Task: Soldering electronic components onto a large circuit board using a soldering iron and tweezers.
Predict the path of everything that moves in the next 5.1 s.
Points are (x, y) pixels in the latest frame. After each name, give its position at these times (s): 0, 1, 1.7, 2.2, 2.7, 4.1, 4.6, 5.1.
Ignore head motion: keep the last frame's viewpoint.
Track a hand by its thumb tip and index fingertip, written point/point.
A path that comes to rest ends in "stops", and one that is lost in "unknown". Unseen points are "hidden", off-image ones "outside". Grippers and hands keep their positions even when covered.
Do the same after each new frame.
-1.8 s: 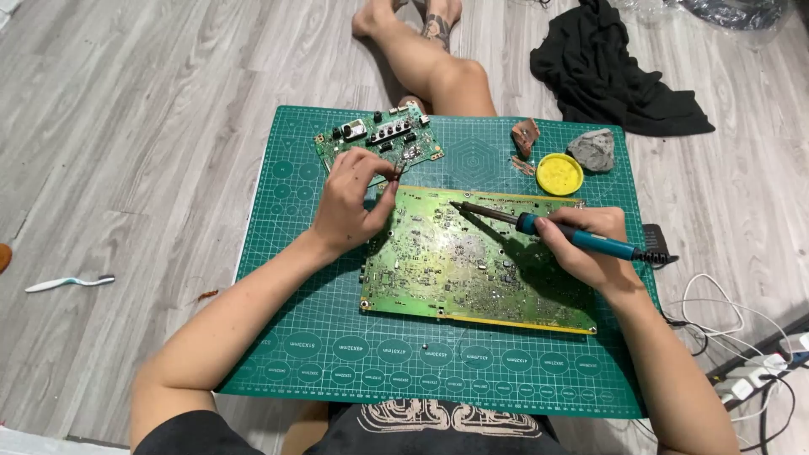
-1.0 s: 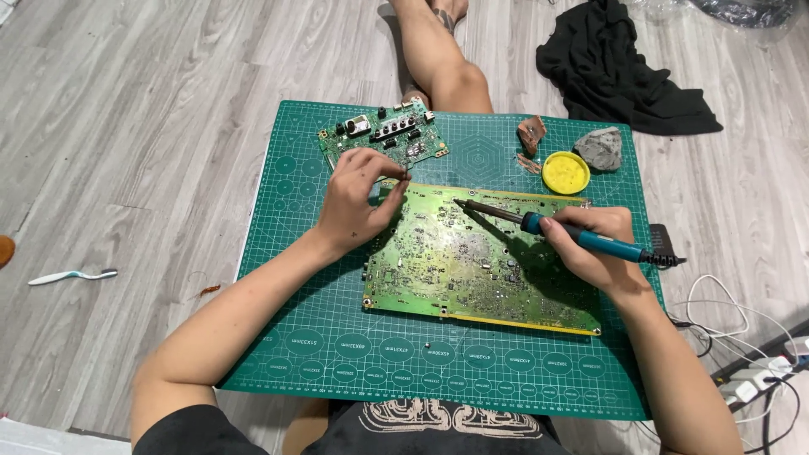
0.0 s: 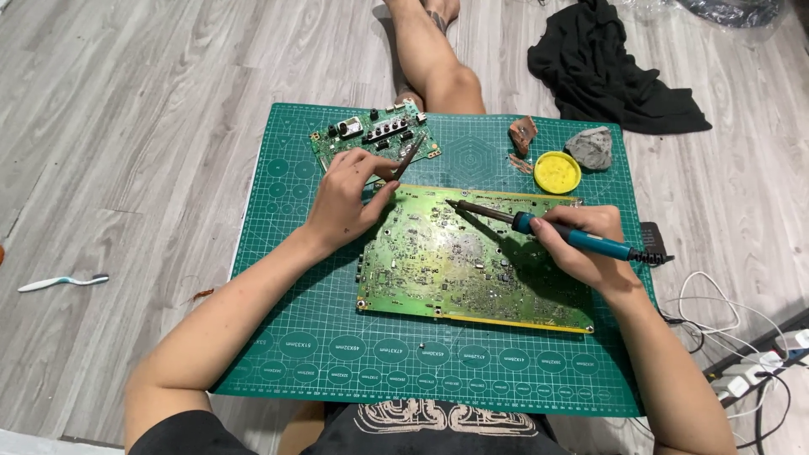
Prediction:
metal tweezers: (406, 162) (369, 158) (374, 155) (370, 156) (369, 160) stops
left hand: (394, 181)/(397, 167) (372, 170)/(376, 164) (376, 175)/(373, 165) (372, 168)/(365, 138) (370, 162)/(371, 140) (370, 177)/(378, 166) (381, 172)/(380, 166) (384, 170)/(390, 147)
right hand: (534, 214)/(540, 238) (534, 215)/(541, 239) (536, 224)/(537, 220) (536, 226)/(536, 225) (535, 226)/(534, 224) (534, 226)/(534, 223) (536, 224)/(535, 224) (533, 218)/(539, 241)

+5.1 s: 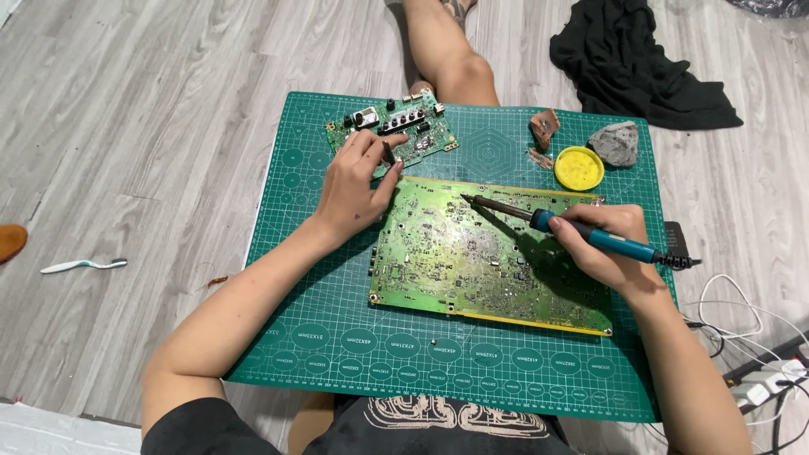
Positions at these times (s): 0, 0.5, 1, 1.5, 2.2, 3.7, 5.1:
teal soldering iron: (570, 230) (570, 228) (569, 229) (568, 229) (572, 228) (591, 218) (633, 192)
metal tweezers: (389, 153) (389, 146) (391, 149) (389, 146) (394, 161) (412, 169) (422, 182)
left hand: (400, 160)/(407, 136) (397, 159)/(398, 127) (395, 162)/(408, 140) (394, 159)/(403, 149) (399, 167)/(407, 144) (406, 176)/(415, 168) (412, 184)/(414, 176)
right hand: (554, 213)/(558, 237) (555, 210)/(559, 235) (553, 213)/(558, 235) (552, 213)/(557, 237) (556, 220)/(557, 218) (581, 202)/(574, 213) (640, 173)/(631, 191)

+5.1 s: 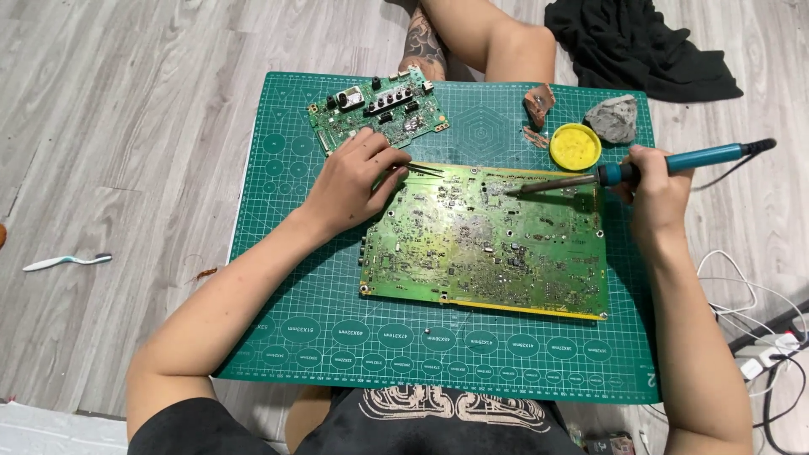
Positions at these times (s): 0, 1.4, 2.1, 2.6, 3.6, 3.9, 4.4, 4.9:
teal soldering iron: (632, 171) (616, 176) (585, 193) (587, 193) (571, 222) stops
metal tweezers: (412, 166) (417, 181) stops
left hand: (402, 168)/(404, 160) (412, 181)/(413, 176) (415, 182)/(414, 183) (410, 185)/(409, 184) (412, 186)/(413, 183) stops
right hand: (640, 150)/(630, 170) (621, 155)/(607, 181) (576, 167)/(578, 204) (578, 177)/(579, 194) (557, 217)/(567, 219) (560, 216)/(569, 225) (559, 217)/(568, 223) (562, 217)/(569, 217)

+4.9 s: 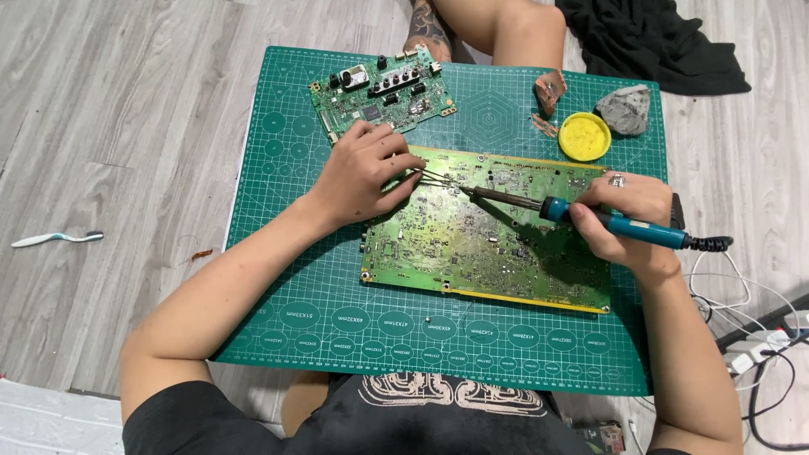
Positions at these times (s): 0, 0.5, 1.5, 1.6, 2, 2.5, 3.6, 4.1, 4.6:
teal soldering iron: (584, 217) (582, 220) (589, 192) (593, 188) (587, 191) (589, 192) (588, 195) stops
right hand: (573, 212)/(580, 212) (570, 216)/(577, 216) (581, 175)/(592, 179) (591, 168)/(597, 175) (585, 173)/(586, 177) (585, 172)/(587, 176) (581, 181)/(586, 182) (576, 184)/(581, 184) (574, 184)/(581, 184)

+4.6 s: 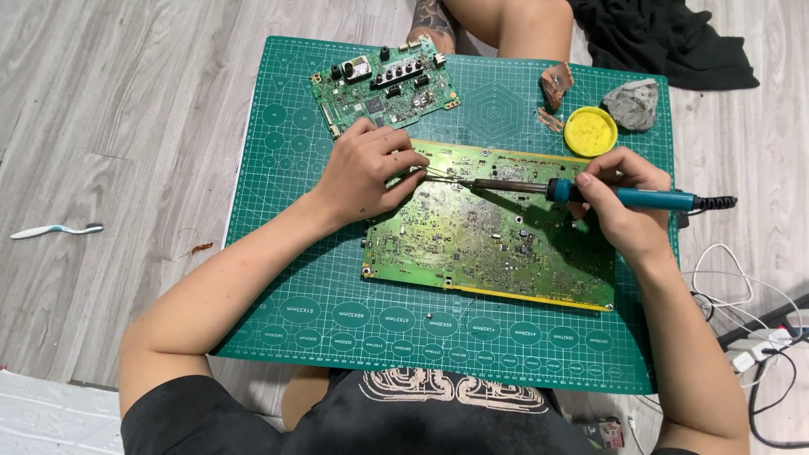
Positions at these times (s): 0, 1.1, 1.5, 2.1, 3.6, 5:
teal soldering iron: (589, 193) (585, 208) (582, 213) (582, 212) (586, 203) (593, 194)
right hand: (579, 180)/(585, 180) (570, 213)/(576, 193) (566, 221)/(575, 207) (567, 221)/(572, 203) (570, 195)/(573, 189) (576, 176)/(581, 181)

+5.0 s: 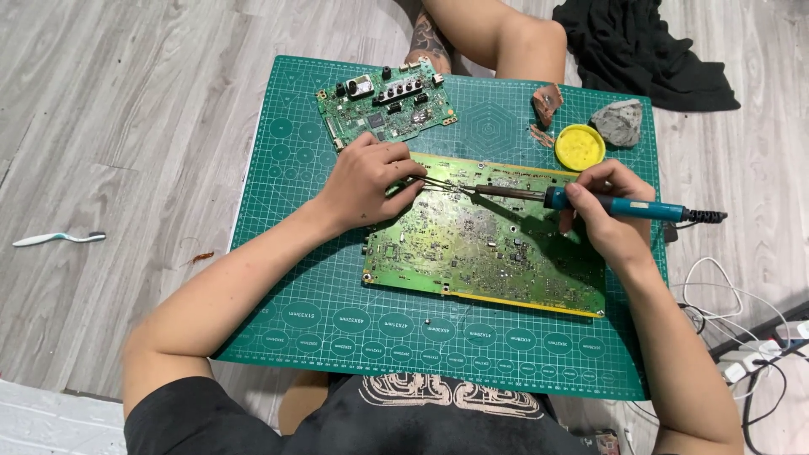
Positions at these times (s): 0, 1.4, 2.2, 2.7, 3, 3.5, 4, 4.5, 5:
teal soldering iron: (585, 202) (577, 211) (605, 194) (593, 196) stops
right hand: (568, 186)/(573, 190) (559, 202)/(565, 199) (598, 181)/(601, 180) (586, 177)/(586, 185) (592, 176)/(588, 185) stops

